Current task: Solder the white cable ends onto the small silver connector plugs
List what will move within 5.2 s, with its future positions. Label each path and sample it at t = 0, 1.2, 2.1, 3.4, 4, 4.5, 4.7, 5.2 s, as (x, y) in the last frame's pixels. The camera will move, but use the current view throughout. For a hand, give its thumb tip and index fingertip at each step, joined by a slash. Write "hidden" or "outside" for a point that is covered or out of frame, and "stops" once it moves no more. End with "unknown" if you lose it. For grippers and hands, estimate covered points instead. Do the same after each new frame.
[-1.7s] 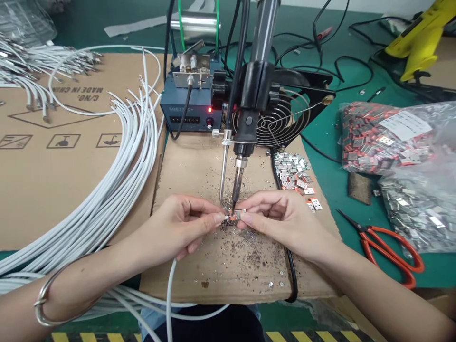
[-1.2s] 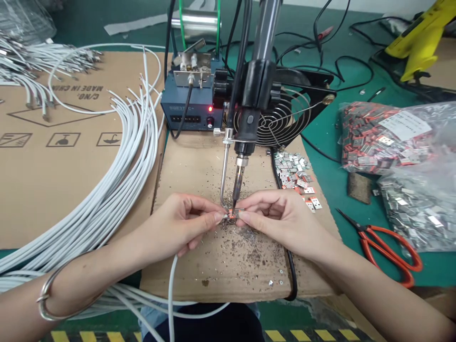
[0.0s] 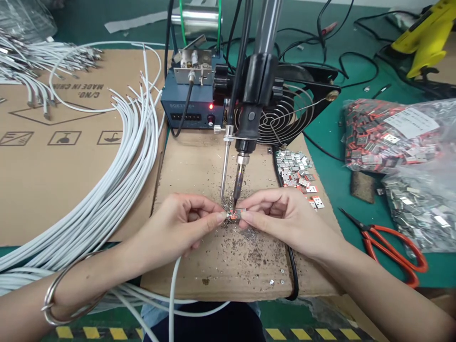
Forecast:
white cable: (173, 278) (177, 279) (179, 280) stops

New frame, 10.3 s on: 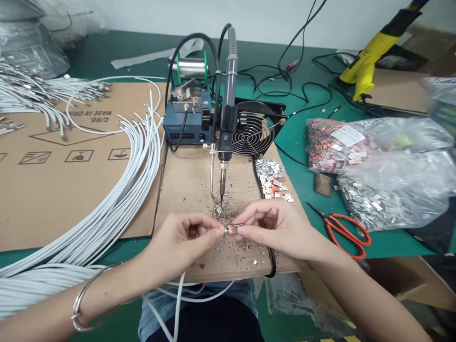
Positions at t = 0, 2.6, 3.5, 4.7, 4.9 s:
white cable: hidden hidden (217, 333) (217, 315) outside
right hand: (233, 235)/(231, 233) (286, 332)/(263, 308) (238, 318)/(245, 321) (235, 306)/(233, 310) (234, 316)/(232, 314)

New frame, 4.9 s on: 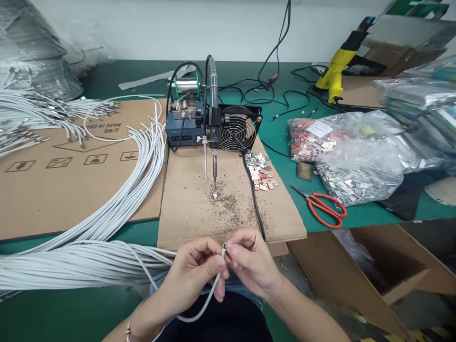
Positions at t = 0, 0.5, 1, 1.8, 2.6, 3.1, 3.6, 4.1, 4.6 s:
white cable: (209, 299) (206, 302) (195, 309) (200, 306) (204, 301) (215, 291) (213, 282) (209, 268) (183, 253)
left hand: (229, 259)/(223, 271) (228, 259)/(220, 269) (227, 267)/(218, 280) (231, 264)/(216, 275) (233, 258)/(227, 268) (237, 249)/(230, 259) (236, 249)/(231, 257) (223, 232)/(216, 239) (214, 214)/(211, 218)
right hand: (225, 251)/(225, 255) (224, 251)/(224, 255) (223, 268)/(228, 273) (244, 222)/(248, 237) (226, 253)/(229, 254) (227, 241)/(231, 252) (226, 243)/(232, 244) (256, 204)/(250, 199) (260, 182)/(256, 186)

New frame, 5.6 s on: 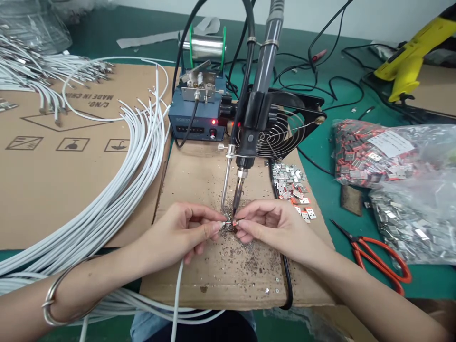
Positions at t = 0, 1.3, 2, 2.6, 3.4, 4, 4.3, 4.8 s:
left hand: (228, 227)/(227, 231) (228, 226)/(227, 238) (228, 228)/(225, 234) (225, 227)/(219, 235) (226, 229)/(223, 230) (225, 229)/(226, 230) (228, 229)/(225, 243) (225, 226)/(224, 239)
right hand: (234, 233)/(236, 224) (237, 227)/(239, 219) (237, 223)/(238, 219) (234, 225)/(236, 219) (236, 225)/(238, 221) (234, 230)/(235, 223) (235, 225)/(234, 223) (235, 230)/(236, 224)

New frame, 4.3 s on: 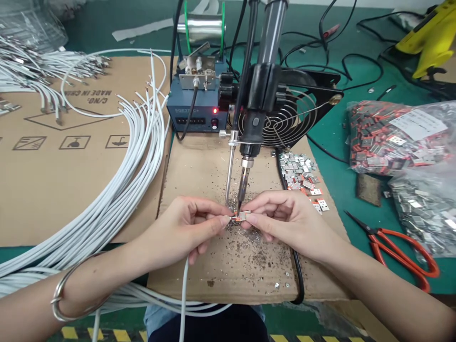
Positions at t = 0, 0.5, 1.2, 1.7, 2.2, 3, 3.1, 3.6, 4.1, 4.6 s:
white cable: (185, 279) (185, 278) (186, 277) (186, 277) (186, 276) (186, 280) (186, 280) (189, 334) (182, 301) (186, 286)
silver and orange connector plug: (242, 217) (241, 216) (242, 216) (243, 217) (242, 217) (241, 219) (240, 220) (260, 261) (240, 224) (242, 219)
left hand: (233, 223)/(230, 238) (229, 220)/(228, 234) (231, 222)/(228, 234) (233, 222)/(232, 234) (232, 223)/(231, 231) (233, 225)/(232, 234) (233, 227)/(231, 235) (252, 288)/(240, 275) (235, 233)/(229, 241) (233, 228)/(230, 234)
right hand: (240, 219)/(239, 217) (240, 224)/(241, 218) (240, 227)/(241, 218) (242, 222)/(241, 219) (242, 229)/(241, 220) (241, 224)/(241, 221) (241, 224)/(240, 221) (262, 276)/(260, 264) (237, 231)/(242, 227) (241, 224)/(242, 220)

